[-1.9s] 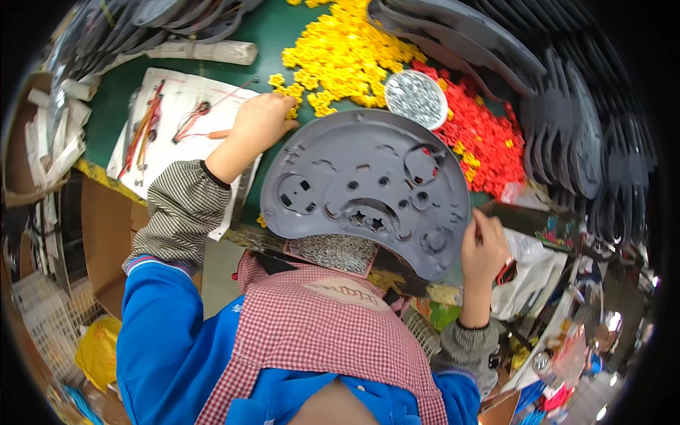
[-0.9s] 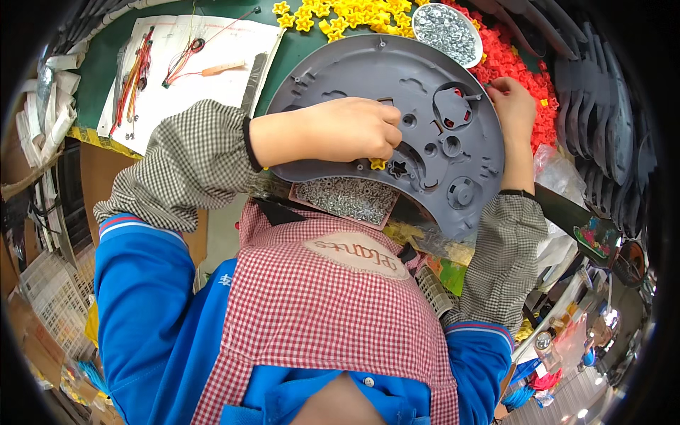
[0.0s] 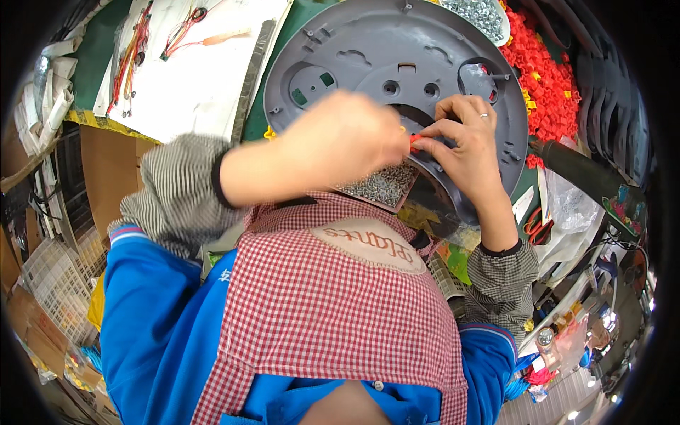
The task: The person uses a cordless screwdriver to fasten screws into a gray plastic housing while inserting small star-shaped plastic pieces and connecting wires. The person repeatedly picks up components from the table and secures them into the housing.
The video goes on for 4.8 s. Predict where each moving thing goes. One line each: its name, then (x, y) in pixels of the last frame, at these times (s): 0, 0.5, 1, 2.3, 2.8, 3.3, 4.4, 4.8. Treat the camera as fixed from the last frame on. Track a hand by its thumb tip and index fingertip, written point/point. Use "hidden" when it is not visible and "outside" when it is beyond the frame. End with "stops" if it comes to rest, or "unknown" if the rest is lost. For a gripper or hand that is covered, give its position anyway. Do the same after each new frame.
dark green electric screwdriver: (595, 186) (595, 186) (595, 186) (595, 186) (595, 186) (595, 186) (491, 246) (528, 251)
wire harness with orange circuit board: (194, 29) (194, 29) (194, 29) hidden hidden (355, 31) (325, 104) (321, 121)
left hand: (386, 158)/(384, 153) (394, 127)/(392, 119) (393, 122)/(392, 118) unknown
right hand: (420, 145)/(429, 135) (425, 137)/(429, 131) (425, 144)/(430, 134) (437, 154)/(439, 146) (430, 146)/(432, 139) (449, 146)/(455, 138) (455, 244)/(505, 157) (527, 299)/(574, 183)

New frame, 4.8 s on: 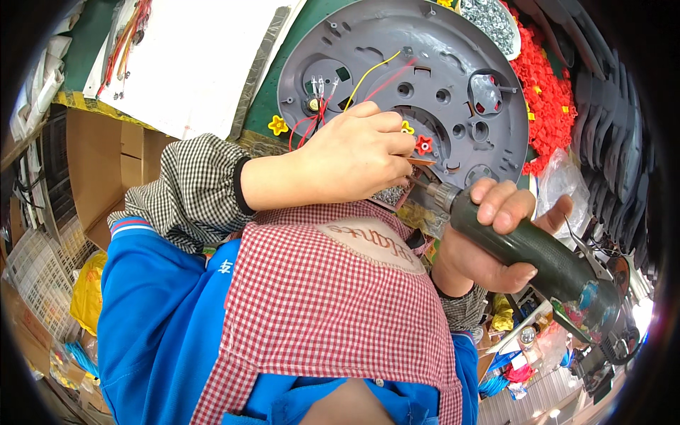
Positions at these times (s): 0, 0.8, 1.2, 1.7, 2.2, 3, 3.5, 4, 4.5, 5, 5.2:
dark green electric screwdriver: (529, 253) (532, 267) (534, 258) (554, 243) (547, 234) (547, 235) (547, 235) (538, 228) (525, 277) (523, 262) (529, 254)
wire harness with orange circuit board: (329, 115) (334, 112) (336, 110) (352, 98) (350, 99) (348, 98) (349, 99) (346, 100) (348, 103) stops
left hand: (393, 186)/(399, 171) (394, 183)/(403, 172) (411, 167)/(418, 156) (430, 150)/(428, 143) (414, 147)/(420, 140) (413, 147)/(422, 140) (412, 148)/(421, 143) (415, 147)/(421, 141) (395, 171)/(413, 148) (394, 189)/(401, 177) (390, 189)/(399, 178)
right hand: (529, 296)/(573, 195) (518, 322)/(579, 210) (525, 313)/(583, 205) (545, 263)/(583, 189) (528, 238)/(566, 169) (530, 238)/(568, 171) (524, 235)/(566, 165) (520, 240)/(563, 163) (497, 323)/(561, 225) (513, 314)/(567, 207) (521, 310)/(573, 201)

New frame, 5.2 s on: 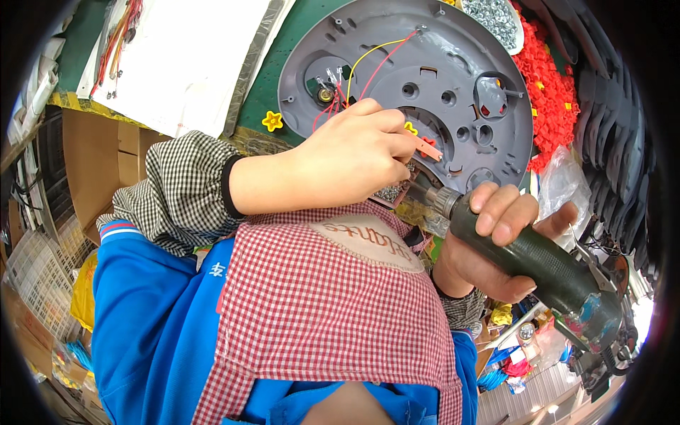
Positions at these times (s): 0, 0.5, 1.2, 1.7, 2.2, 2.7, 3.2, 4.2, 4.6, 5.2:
dark green electric screwdriver: (531, 260) (531, 270) (539, 232) (510, 257) (532, 260) (550, 269) (528, 195) (609, 82) (615, 156) (581, 238)
wire harness with orange circuit board: (348, 102) (348, 102) (350, 93) (348, 91) (347, 104) (347, 104) (365, 89) (368, 115) (380, 108) (425, 129)
left hand: (388, 187)/(397, 175) (386, 187)/(395, 176) (398, 133)/(397, 129) (404, 140)/(404, 133) (388, 189)/(391, 173) (404, 192)/(407, 169) (383, 154)/(392, 125) (330, 109)/(341, 78) (356, 107)/(376, 79) (440, 117)/(456, 103)
right hand: (521, 317)/(578, 206) (519, 328)/(586, 207) (510, 255)/(561, 153) (478, 270)/(527, 175) (522, 314)/(580, 201) (545, 329)/(603, 204) (480, 212)/(528, 98) unknown

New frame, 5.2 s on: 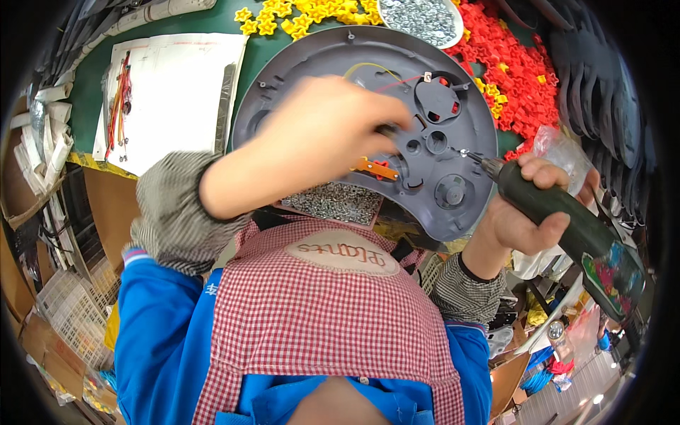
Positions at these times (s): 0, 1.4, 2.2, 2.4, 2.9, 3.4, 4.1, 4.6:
dark green electric screwdriver: (568, 228) (573, 240) (567, 236) (563, 231) (555, 219) (562, 238) (555, 238) (542, 194)
wire harness with orange circuit board: (367, 154) (385, 166) (385, 169) (383, 168) (384, 169) (388, 162) (386, 164) (392, 163)
left hand: (383, 139)/(396, 119) (445, 162)/(448, 144) (439, 160)/(445, 142) (426, 150)/(434, 139) (427, 145)/(433, 137) (436, 170)/(441, 159) (425, 168)/(431, 149) (401, 131)/(399, 127)
right hand: (566, 225)/(593, 172) (556, 278)/(599, 185) (553, 278)/(596, 183) (540, 256)/(583, 171) (533, 219)/(569, 152) (560, 284)/(597, 188) (541, 290)/(594, 179) (517, 199)/(552, 110)

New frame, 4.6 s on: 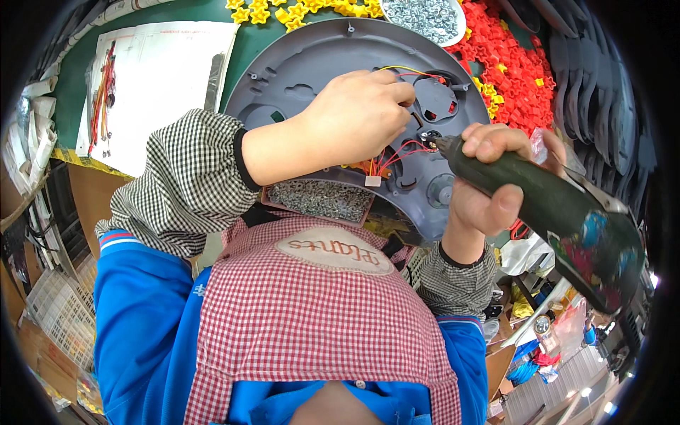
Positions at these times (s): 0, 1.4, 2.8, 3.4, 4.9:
dark green electric screwdriver: (547, 210) (570, 201) stops
wire harness with orange circuit board: (385, 159) (385, 151) (364, 150) (373, 152) (382, 153)
left hand: (394, 127)/(392, 122) (406, 133)/(398, 157) (330, 123)/(330, 99) (326, 121)/(332, 108) (353, 181)/(349, 114)
right hand: (517, 206)/(554, 116) (415, 113)/(401, 95) (395, 115)/(385, 103) (395, 116)/(380, 94) (422, 155)/(415, 138)

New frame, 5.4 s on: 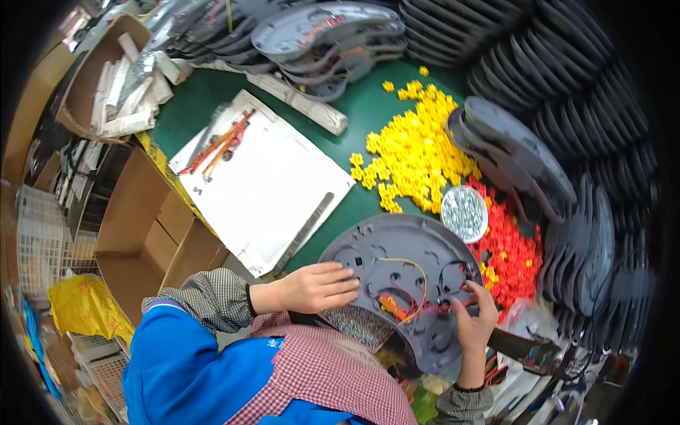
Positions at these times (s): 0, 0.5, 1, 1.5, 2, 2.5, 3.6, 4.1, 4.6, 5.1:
gray plastic housing: (404, 278) (298, 11) (295, 27) (295, 27) hidden hidden hidden hidden hidden hidden
gray plastic housing: (518, 149) (518, 149) (522, 145) (408, 276) stops
wire harness with orange circuit board: (406, 301) (298, 7) hidden hidden hidden hidden hidden hidden hidden hidden
left hand: (344, 301)/(352, 289) (312, 34)/(303, 32) (358, 153)/(365, 145) (402, 182)/(406, 173) (381, 306)/(384, 300) (381, 310)/(387, 301) (360, 326)/(366, 324) (357, 327)/(363, 325) (391, 296)/(392, 293) (394, 292)/(393, 289)
right hand: (454, 303)/(469, 282) (536, 218)/(544, 204) (550, 185)/(554, 183) (416, 347)/(419, 344) (478, 252)/(484, 245) (410, 316)/(409, 306) (379, 341)/(380, 331) (385, 339)/(387, 331) (408, 313)/(412, 309) (410, 310)/(416, 300)

